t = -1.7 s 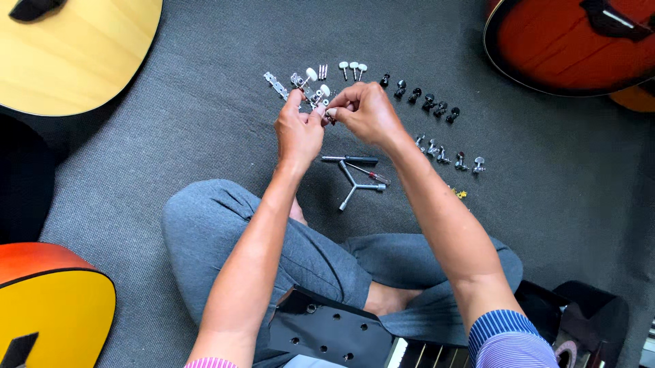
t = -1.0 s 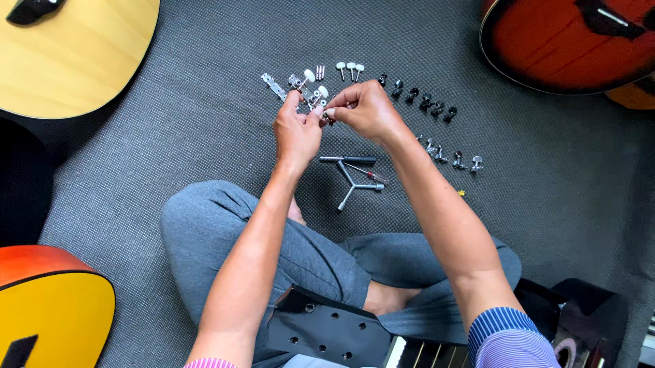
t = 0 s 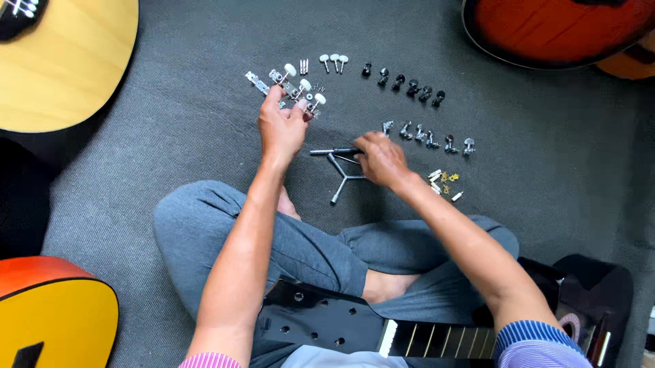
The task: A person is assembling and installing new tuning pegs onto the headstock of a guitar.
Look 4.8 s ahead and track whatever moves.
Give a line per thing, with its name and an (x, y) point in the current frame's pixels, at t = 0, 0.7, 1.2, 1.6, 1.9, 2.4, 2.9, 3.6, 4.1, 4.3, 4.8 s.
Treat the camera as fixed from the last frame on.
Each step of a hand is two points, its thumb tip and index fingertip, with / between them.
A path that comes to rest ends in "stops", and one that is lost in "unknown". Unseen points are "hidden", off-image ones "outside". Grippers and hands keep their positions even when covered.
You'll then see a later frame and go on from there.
black-handled screwdriver: (339, 152) (356, 124) (346, 105) (342, 108) (340, 107) (335, 111) stops
left hand: (303, 101)/(294, 90) (304, 103)/(295, 91) (308, 105)/(299, 101) (309, 107)/(301, 102) stops
right hand: (361, 155)/(358, 151) (366, 135)/(364, 134) (364, 99)/(353, 96) (363, 102)/(352, 100) (364, 100)/(351, 101) (361, 102)/(349, 106) (356, 108)/(344, 112) (348, 103)/(346, 102) (333, 111)/(340, 98) (362, 108)/(342, 103) (336, 99)/(341, 95)

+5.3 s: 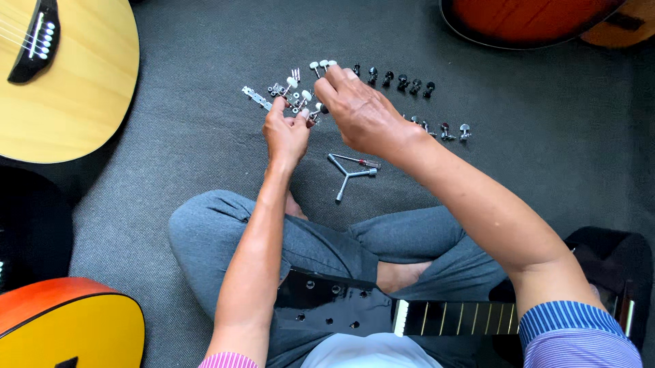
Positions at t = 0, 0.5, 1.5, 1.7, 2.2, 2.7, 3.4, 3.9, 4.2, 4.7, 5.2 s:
three-peg tuner assembly with white knobs: (296, 105) (295, 107) (295, 107) (293, 108) (293, 107) (288, 107) (288, 108) (291, 110) (295, 111) (303, 116) (298, 123)
black-handled screwdriver: (323, 109) (324, 111) (323, 111) (320, 111) (317, 113) (311, 116) (316, 120) (321, 127) (326, 128) (329, 141) (348, 150)
left hand: (305, 114)/(296, 112) (304, 114)/(296, 111) (305, 113)/(297, 101) (302, 112)/(295, 101) (304, 112)/(296, 102) (293, 98)/(290, 100) (288, 100)/(285, 98) (289, 100)/(287, 99) (295, 103)/(293, 103) (306, 110)/(304, 110) (299, 118)/(299, 116)
right hand: (348, 111)/(327, 103) (334, 101)/(331, 98) (331, 113)/(324, 102) (338, 104)/(325, 103) (336, 101)/(324, 106) (325, 110)/(323, 113) (336, 133)/(333, 133) (332, 134)/(333, 138) (335, 132)/(336, 137) (334, 146)/(341, 147) (355, 156)/(356, 154)

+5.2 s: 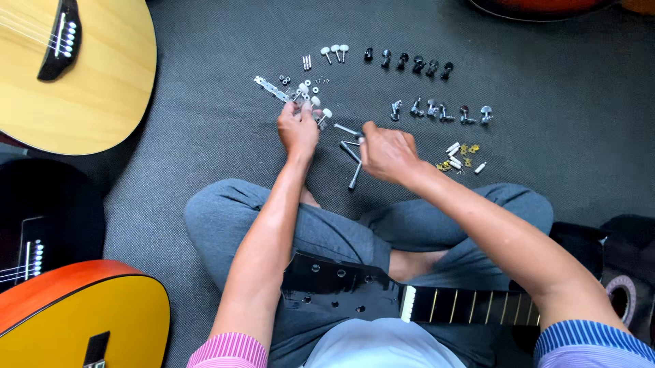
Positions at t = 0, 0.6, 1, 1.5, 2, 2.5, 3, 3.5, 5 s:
three-peg tuner assembly with white knobs: (308, 109) (318, 118) (325, 117) (329, 119) (328, 118) (334, 113) (335, 107) (329, 121) (335, 121)
black-handled screwdriver: (357, 134) (363, 111) (369, 88) stops
bare metal tuner plate: (273, 90) (273, 90) (273, 90) (278, 89) (275, 87) (263, 90) (306, 109) (314, 123) (311, 117)
left hand: (309, 104)/(309, 101) (326, 121)/(317, 111) (328, 123)/(321, 114) (289, 104)/(282, 102) (284, 95)/(272, 97) (282, 109)/(257, 98) (314, 119)/(302, 112) (316, 125)/(316, 123) (314, 110)/(310, 105)
right hand: (364, 140)/(366, 139) (367, 129)/(366, 120) (341, 121)/(340, 112) (339, 123)/(337, 119) (338, 126)/(336, 121) (342, 122)/(342, 116) (346, 118)/(345, 113) (344, 128)/(339, 121) (350, 62)/(354, 60)

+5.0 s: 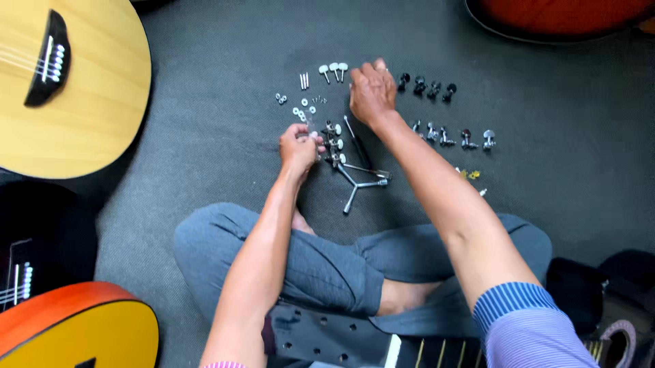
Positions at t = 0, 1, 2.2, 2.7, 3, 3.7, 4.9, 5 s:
bare metal tuner plate: (310, 141) (320, 115) (315, 147) (320, 147) (321, 145) (334, 129) (345, 133) (344, 133)
white-knob tuning key: (343, 70) (359, 88) (363, 127) (352, 148) (341, 152) (358, 122) (352, 127) (350, 125)
left hand: (313, 131)/(310, 127) (315, 123)/(319, 119) (316, 139)/(318, 138) (320, 137)/(321, 135) (322, 136)/(324, 135) (332, 134)/(337, 127) (348, 133)/(353, 127) (346, 131)/(352, 125)
right hand: (352, 84)/(356, 82) (360, 86)/(354, 79) (362, 127)/(358, 123) (353, 148)/(347, 145) (341, 151)/(334, 135) (357, 124)/(354, 116) (356, 117)/(359, 118) (355, 116)/(358, 118)

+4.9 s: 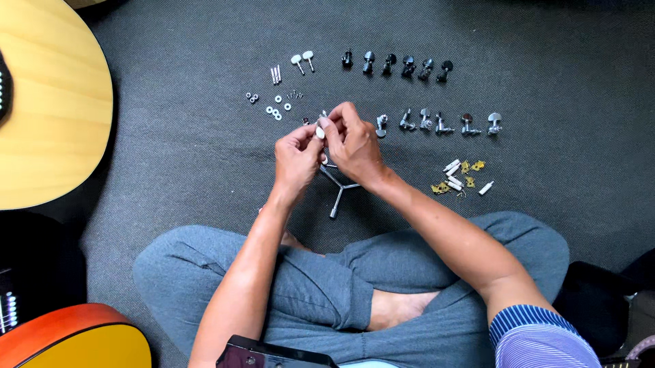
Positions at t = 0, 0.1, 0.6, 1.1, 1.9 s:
bare metal tuner plate: (316, 138) (315, 138) (311, 133) (315, 137) (311, 159)
white-knob tuning key: (320, 132) (317, 130) (313, 120) (310, 122) (316, 146)
left hand: (322, 136)/(328, 128) (319, 134)/(326, 126) (311, 130)/(316, 120) (315, 135)/(321, 119) (316, 144)/(318, 160)
right hand: (324, 119)/(328, 121) (323, 118)/(327, 120) (322, 123)/(318, 115) (317, 120)/(314, 118) (317, 160)/(306, 127)

